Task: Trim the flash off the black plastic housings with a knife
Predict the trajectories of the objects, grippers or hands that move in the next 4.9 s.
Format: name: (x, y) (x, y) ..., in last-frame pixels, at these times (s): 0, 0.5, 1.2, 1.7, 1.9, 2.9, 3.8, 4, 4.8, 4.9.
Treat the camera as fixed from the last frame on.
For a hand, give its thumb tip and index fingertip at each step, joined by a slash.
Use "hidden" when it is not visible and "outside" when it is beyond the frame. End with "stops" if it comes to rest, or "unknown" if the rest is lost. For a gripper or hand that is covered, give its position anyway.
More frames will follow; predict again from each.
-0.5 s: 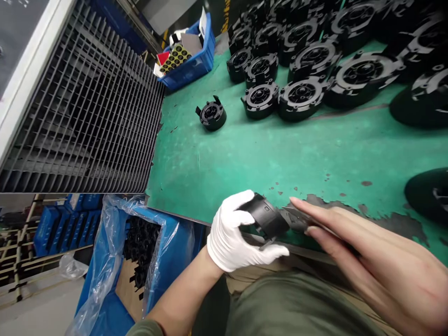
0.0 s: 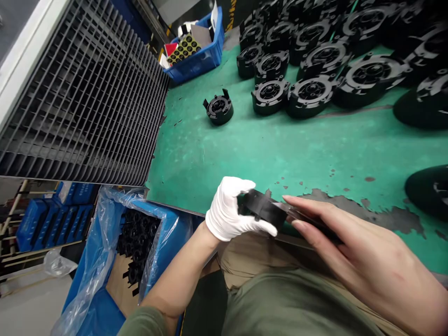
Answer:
black plastic housing: (265, 209) (270, 218) (273, 221) (275, 219) (275, 219) (275, 218) (276, 220) (276, 220) (274, 216) (275, 216)
metal utility knife: (298, 214) (291, 213) (289, 218) (289, 237) (294, 225) (297, 243) (289, 209) (288, 211) (293, 241) (297, 220)
left hand: (279, 239)/(252, 192) (280, 233)/(277, 211) (282, 236)/(278, 221) (289, 240)/(271, 224) (287, 239)/(272, 224) (287, 239)/(276, 226) (282, 236)/(274, 225) (283, 237)/(274, 225) (288, 238)/(278, 223) (287, 235)/(278, 222)
right hand: (301, 225)/(285, 204) (306, 230)/(292, 216) (329, 244)/(289, 214) (328, 267)/(289, 240) (326, 248)/(296, 227) (336, 261)/(299, 243) (322, 229)/(290, 209) (326, 236)/(285, 210) (333, 265)/(298, 244) (323, 240)/(299, 223)

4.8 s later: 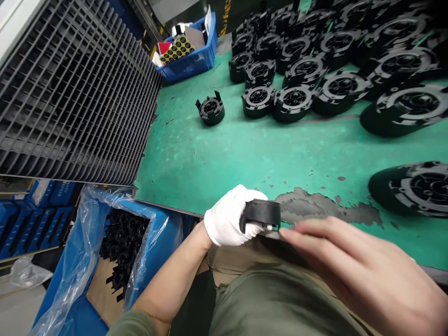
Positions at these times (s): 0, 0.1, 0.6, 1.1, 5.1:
metal utility knife: (277, 235) (281, 216) (274, 207) hidden hidden
left hand: (273, 233)/(265, 220) (272, 230)/(264, 218) (272, 227)/(267, 217) (272, 227)/(267, 203) unknown
right hand: (311, 255)/(282, 238) (304, 233)/(283, 218) (298, 220)/(276, 205) unknown

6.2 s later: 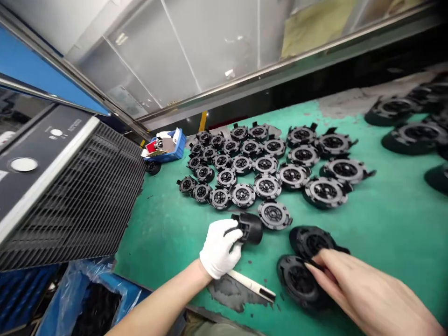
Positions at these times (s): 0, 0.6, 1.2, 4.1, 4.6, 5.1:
black plastic housing: (248, 229) (247, 236) (238, 236) (218, 259) (229, 280) (234, 281)
metal utility knife: (251, 285) (251, 285) (251, 285) (260, 298) (257, 297) (234, 286)
left hand: (236, 242)/(240, 233) (238, 241)/(239, 243) (289, 304)/(272, 256) (206, 271)/(218, 239) (216, 304)/(239, 266) (223, 315)/(240, 267)

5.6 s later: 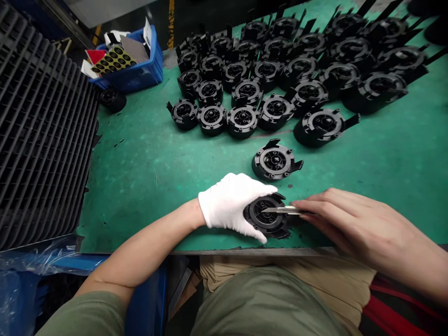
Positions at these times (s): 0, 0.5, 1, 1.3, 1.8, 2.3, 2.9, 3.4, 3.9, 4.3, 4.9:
metal utility knife: (290, 211) (289, 213) (289, 212) (290, 211) (295, 209) (299, 218) (289, 215) (289, 212) (316, 237) (297, 229) (301, 230)
left hand: (271, 247)/(277, 199) (275, 249)/(275, 204) (276, 249)/(276, 202) (276, 249)/(276, 205) (273, 246)/(279, 202) (273, 243)/(273, 192) (273, 243)/(273, 191) (273, 242)/(277, 181) (274, 239)/(275, 176) (260, 257)/(261, 193) (278, 254)/(270, 214)
right hand: (310, 218)/(294, 209) (324, 219)/(294, 212) (325, 219)/(298, 209) (329, 215)/(296, 207) (336, 212)/(297, 204) (335, 225)/(302, 208) (320, 227)/(294, 211) (324, 217)/(290, 204) (325, 253)/(311, 218) (306, 230)/(288, 216) (322, 256)/(301, 221)

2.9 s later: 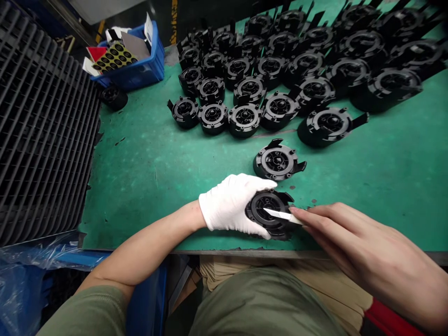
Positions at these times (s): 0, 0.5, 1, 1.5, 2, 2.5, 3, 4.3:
black plastic housing: (268, 211) (269, 211) (268, 209) (267, 216) (272, 221) stops
metal utility knife: (290, 217) (290, 214) (318, 241) (298, 231) (303, 233) (290, 228) (304, 229) (292, 226)
left hand: (273, 245)/(275, 192) (274, 244)/(279, 182) (274, 241)/(277, 177) (260, 259)/(262, 194) (279, 256)/(271, 215) (278, 253)/(271, 213) (277, 252)/(273, 213) (264, 256)/(260, 215)
right hand: (323, 231)/(295, 213) (327, 220)/(292, 206) (327, 257)/(313, 221) (307, 233)/(290, 218) (324, 260)/(302, 224) (343, 274)/(294, 227) (341, 258)/(286, 226) (313, 234)/(293, 223)

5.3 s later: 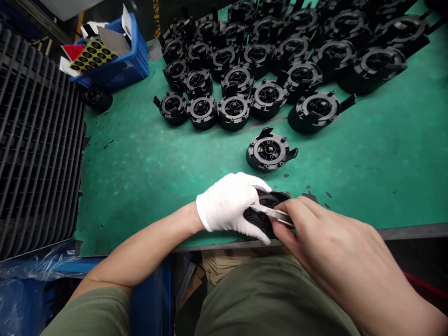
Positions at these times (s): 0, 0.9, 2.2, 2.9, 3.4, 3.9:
black plastic housing: (267, 211) (267, 213) (256, 209) stops
metal utility knife: (279, 216) (286, 220) (296, 210) (283, 208) stops
left hand: (270, 248)/(265, 209) (266, 247)/(251, 216) (259, 248)/(274, 188) (263, 247)/(273, 185) (262, 250)/(274, 187) (260, 251)/(274, 186)
right hand: (278, 218)/(287, 225) (283, 221)/(282, 218) (322, 213)/(289, 201) (318, 209)/(271, 196) (317, 207)/(270, 196) (312, 206)/(268, 195)

